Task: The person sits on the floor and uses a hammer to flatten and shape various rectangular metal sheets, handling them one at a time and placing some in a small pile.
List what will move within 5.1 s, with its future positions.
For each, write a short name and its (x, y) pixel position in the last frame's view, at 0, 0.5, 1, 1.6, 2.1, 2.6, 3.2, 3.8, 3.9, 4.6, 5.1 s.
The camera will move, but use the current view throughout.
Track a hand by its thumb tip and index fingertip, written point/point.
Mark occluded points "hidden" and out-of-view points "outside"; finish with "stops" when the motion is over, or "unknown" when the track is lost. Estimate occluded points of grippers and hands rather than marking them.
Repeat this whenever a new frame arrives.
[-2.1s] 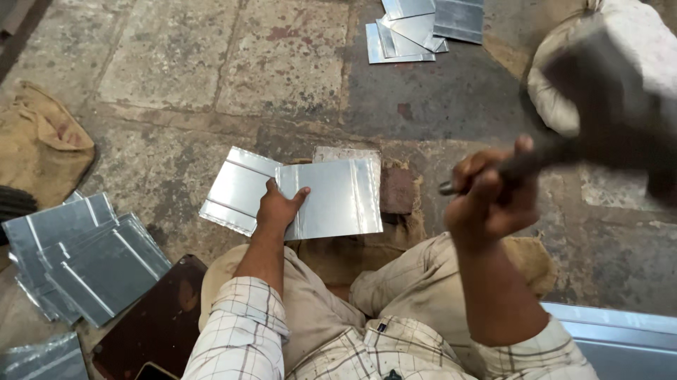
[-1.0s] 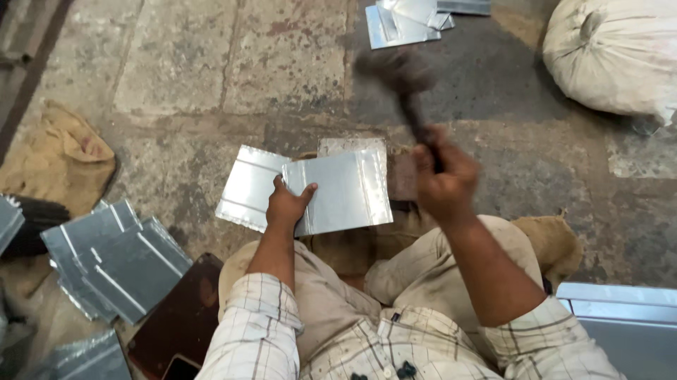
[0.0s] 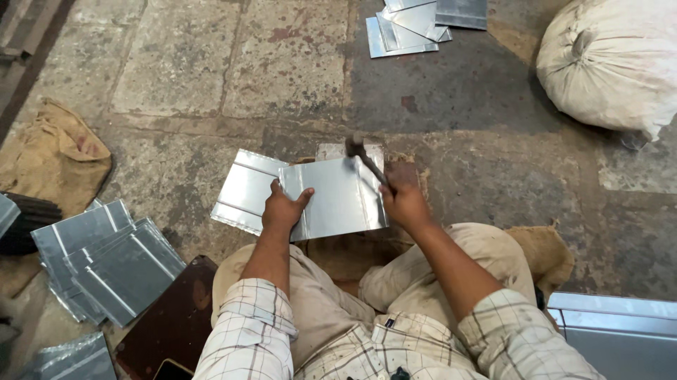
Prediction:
dark metal hammer: (368, 163) (386, 169) (387, 160) (386, 146) (454, 85) (391, 131) (416, 200) (419, 201) (419, 201) (455, 158) (429, 147)
shiny rectangular metal sheet: (333, 198) (336, 197) (338, 197) (339, 196) (330, 192) (328, 191) (320, 183) (334, 182) (336, 184) (312, 173) (313, 173)
left hand: (314, 192)/(273, 181) (316, 191)/(276, 181) (317, 191)/(279, 183) (317, 190)/(280, 183) (307, 184)/(275, 180) (305, 184)/(274, 181) (281, 168)/(283, 177) (284, 197)/(289, 176) (289, 189)/(281, 171) (297, 176)/(271, 186) (296, 176)/(271, 187)
right hand: (382, 181)/(385, 170) (398, 188)/(402, 175) (395, 188)/(398, 181) (391, 178)/(394, 164) (441, 140)/(443, 128) (406, 168)/(413, 152) (409, 198)/(407, 206) (411, 189)/(406, 195) (409, 189)/(404, 194) (427, 184)/(433, 171) (418, 184)/(421, 172)

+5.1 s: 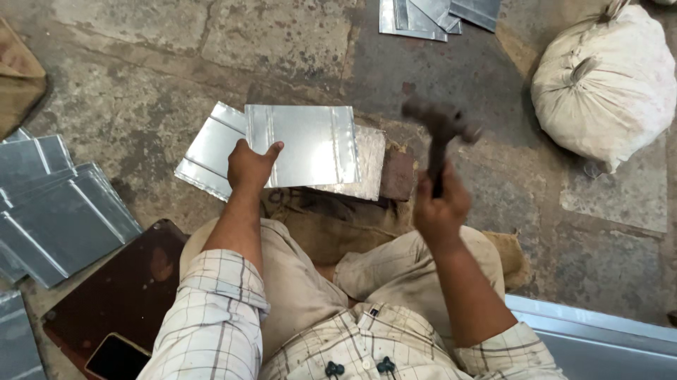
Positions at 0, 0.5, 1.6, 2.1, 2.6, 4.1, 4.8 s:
dark metal hammer: (439, 142) (463, 128) (451, 132) (416, 130) (417, 127) (407, 135) (433, 126)
shiny rectangular metal sheet: (301, 146) (303, 147) (306, 151) (305, 152) (305, 153) (311, 156) (311, 158)
right hand: (420, 178)/(425, 167) (433, 167)/(440, 152) (427, 173)/(439, 155) (410, 173)/(423, 153) (412, 167)/(423, 150) (407, 167)/(419, 147) (418, 160)/(426, 144)

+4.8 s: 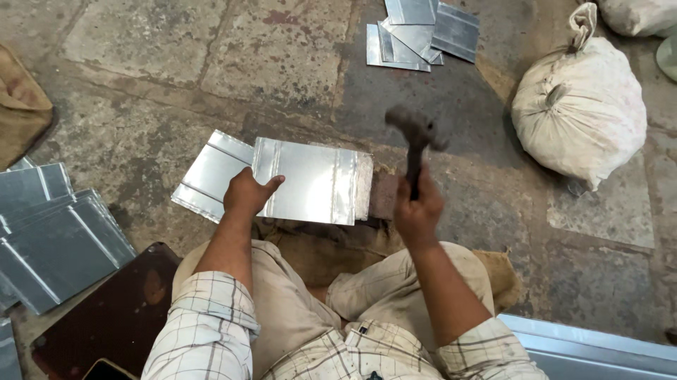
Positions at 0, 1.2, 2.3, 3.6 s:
dark metal hammer: (416, 149) (372, 178) (374, 178) (366, 205)
shiny rectangular metal sheet: (304, 182) (307, 184) (300, 176) (292, 172)
left hand: (284, 179)/(253, 180) (288, 181)/(253, 173) (278, 173)/(247, 174) (255, 161)/(243, 170)
right hand: (403, 181)/(409, 166) (382, 188)/(386, 171) (377, 199)/(381, 185) (370, 223)/(374, 211)

